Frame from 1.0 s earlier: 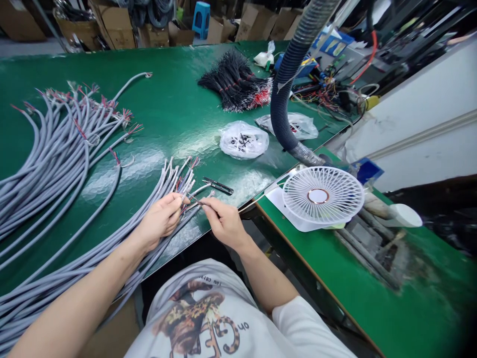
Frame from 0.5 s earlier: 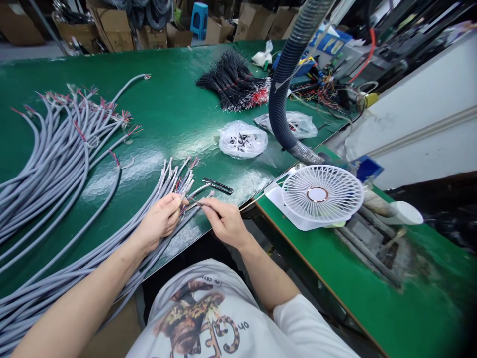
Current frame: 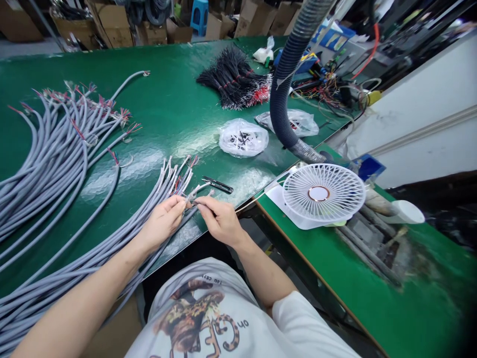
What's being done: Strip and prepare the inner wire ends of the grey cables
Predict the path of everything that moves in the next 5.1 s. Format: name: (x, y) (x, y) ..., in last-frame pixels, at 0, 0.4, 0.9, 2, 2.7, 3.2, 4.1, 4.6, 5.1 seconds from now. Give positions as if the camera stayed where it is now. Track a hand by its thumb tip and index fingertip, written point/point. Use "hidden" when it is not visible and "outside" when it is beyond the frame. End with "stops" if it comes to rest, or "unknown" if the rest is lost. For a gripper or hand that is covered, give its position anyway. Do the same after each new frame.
left hand: (190, 200)/(189, 207) (184, 195)/(181, 201) (184, 196)/(183, 206) (182, 198)/(184, 210) (191, 213)/(195, 207) (191, 214)/(195, 211) (181, 195)/(183, 207) (187, 198)/(186, 211) (184, 200)/(188, 212)
right hand: (200, 208)/(190, 206) (196, 215)/(189, 217) (200, 206)/(188, 198) (210, 215)/(198, 212) (217, 214)/(211, 212) (200, 234)/(191, 233) (197, 209)/(188, 205) (193, 206)/(185, 204) (215, 208)/(205, 206)

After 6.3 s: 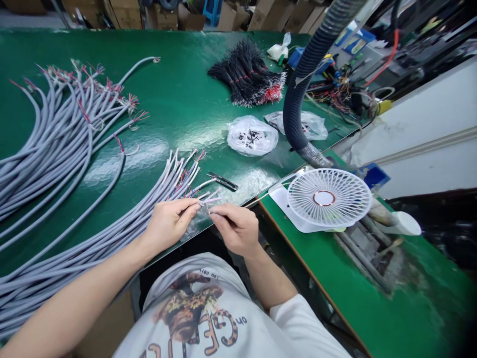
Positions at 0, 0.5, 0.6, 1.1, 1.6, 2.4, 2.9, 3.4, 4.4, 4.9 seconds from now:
grey cable with stripped wire ends: (195, 203) (187, 199) (187, 200) (190, 200) (191, 200) (188, 195) (186, 193) stops
black thread snips: (224, 182) (224, 182) (224, 182) (224, 182) (224, 182) (224, 182) (224, 182) (221, 178) (220, 215) (222, 184)
left hand: (195, 204)/(199, 203) (192, 194)/(190, 201) (193, 194)/(190, 201) (194, 198)/(193, 202) (194, 199)/(193, 207) (190, 191)/(187, 193) (189, 190)/(186, 191) (189, 191)/(185, 194) (190, 192)/(185, 197) (186, 188)/(183, 190)
right hand: (217, 219)/(210, 221) (206, 211)/(202, 211) (203, 209)/(199, 210) (200, 205)/(196, 204) (203, 204)/(199, 205) (201, 204)/(191, 195) (199, 202)/(188, 185) (213, 185)/(205, 170) (197, 186)/(188, 173) (203, 204)/(193, 181)

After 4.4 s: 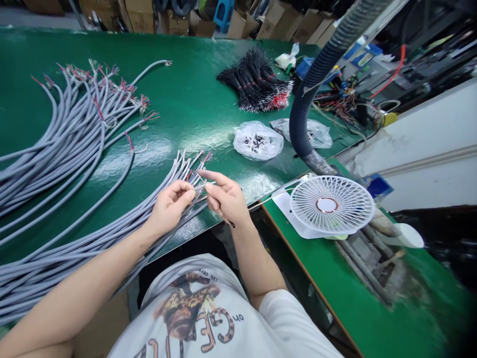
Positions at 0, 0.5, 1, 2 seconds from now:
black thread snips: (225, 215) (228, 184) stops
right hand: (205, 185)/(195, 172) (210, 203)/(200, 180) (209, 205)/(198, 184) (204, 198)/(192, 183)

